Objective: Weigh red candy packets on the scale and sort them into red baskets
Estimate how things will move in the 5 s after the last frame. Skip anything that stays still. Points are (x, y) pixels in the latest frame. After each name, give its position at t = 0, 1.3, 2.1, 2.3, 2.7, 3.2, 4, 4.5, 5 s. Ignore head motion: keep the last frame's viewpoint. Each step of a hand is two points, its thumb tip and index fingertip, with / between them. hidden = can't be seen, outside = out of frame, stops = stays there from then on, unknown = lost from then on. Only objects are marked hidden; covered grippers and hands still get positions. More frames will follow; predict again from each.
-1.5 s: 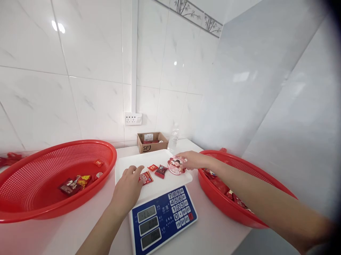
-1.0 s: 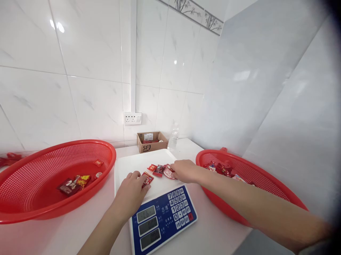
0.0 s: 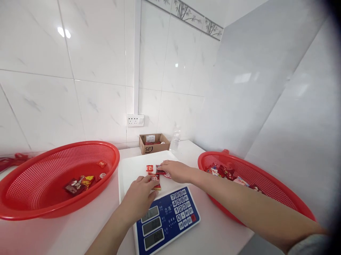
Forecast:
dark brown candy packet: (160, 170) (163, 179) stops
round pink and white candy packet: (167, 174) (162, 166) stops
red rectangular candy packet: hidden hidden hidden hidden hidden (230, 167) (160, 169) (172, 167) (172, 174)
left hand: (156, 190)/(161, 184) (157, 190)/(158, 180) (154, 188)/(154, 177) (156, 187)/(154, 177) (156, 187)/(155, 176) (156, 187)/(156, 177) (160, 193)/(159, 182) stops
right hand: (166, 174)/(156, 171) (172, 177)/(157, 174) (241, 205)/(236, 190) (236, 203)/(230, 192) (232, 185)/(238, 182) (230, 172)/(236, 173) (159, 159)/(167, 165) (171, 158)/(174, 165) (170, 165)/(167, 164)

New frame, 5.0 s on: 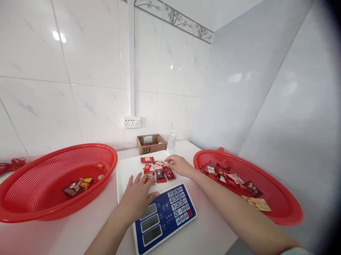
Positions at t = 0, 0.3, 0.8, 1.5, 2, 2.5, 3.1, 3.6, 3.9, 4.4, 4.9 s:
left hand: (158, 191)/(155, 180) (158, 191)/(155, 180) (158, 191)/(154, 177) (157, 193)/(156, 182) (160, 188)/(155, 175) (159, 182)/(153, 170) (158, 169)/(151, 165) (170, 167)/(159, 158) (177, 171)/(165, 161) (176, 174)/(168, 163) (99, 172)/(108, 159)
right hand: (166, 164)/(163, 163) (158, 162)/(151, 155) (150, 163)/(143, 163) (166, 177)/(158, 171) (177, 167)/(173, 160) (180, 170)/(176, 163) (184, 167)/(178, 163) stops

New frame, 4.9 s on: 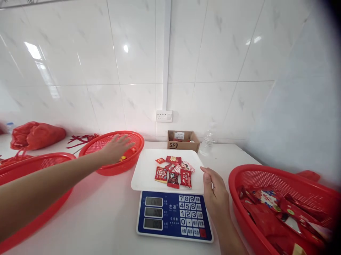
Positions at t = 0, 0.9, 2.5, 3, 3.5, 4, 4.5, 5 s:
red plastic basket: (29, 195) (34, 227) (60, 207) (75, 184) (106, 147) (115, 149) stops
red plastic basket: (113, 152) (113, 152) (26, 163) (57, 169) stops
left hand: (125, 152)/(134, 144) (75, 182)/(70, 176) (69, 166)/(63, 166) (70, 145)/(60, 145) (93, 147)/(92, 146) (122, 163)/(119, 157) (172, 186)/(174, 171) (142, 157)/(156, 153)

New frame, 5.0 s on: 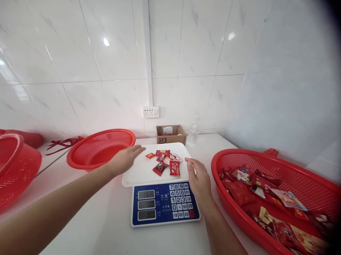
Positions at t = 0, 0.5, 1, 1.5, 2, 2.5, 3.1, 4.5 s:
left hand: (131, 155)/(145, 149) (144, 154)/(146, 148) (135, 147)/(142, 146) (154, 154)/(153, 149) (174, 163)/(169, 155) (168, 162)/(164, 162) (116, 136)/(113, 142) (160, 158)/(165, 154)

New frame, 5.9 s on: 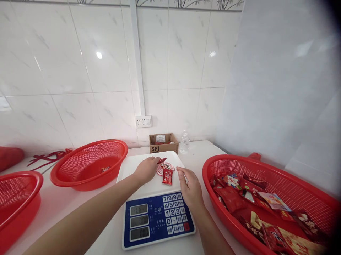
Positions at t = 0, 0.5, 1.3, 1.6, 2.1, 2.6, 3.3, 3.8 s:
round pink and white candy packet: (165, 168) (171, 169) (162, 171) (160, 171) (108, 166) stops
red and gold candy packet: (162, 160) (168, 169) (161, 166) (158, 165) hidden hidden hidden hidden
red rectangular candy packet: (167, 176) (169, 179) (170, 177) (158, 176) hidden hidden hidden hidden
left hand: (160, 164)/(161, 163) (177, 174)/(170, 161) (175, 173)/(170, 169) (164, 169)/(161, 166) (112, 149)/(107, 147) (102, 210)/(104, 200) (101, 212)/(108, 204) (104, 217)/(111, 207)
right hand: (180, 172)/(175, 169) (180, 171)/(175, 169) (180, 172)/(175, 169) (180, 172)/(176, 169) (180, 173)/(176, 170) (183, 177)/(180, 173) (195, 244)/(194, 236) (195, 241)/(193, 236)

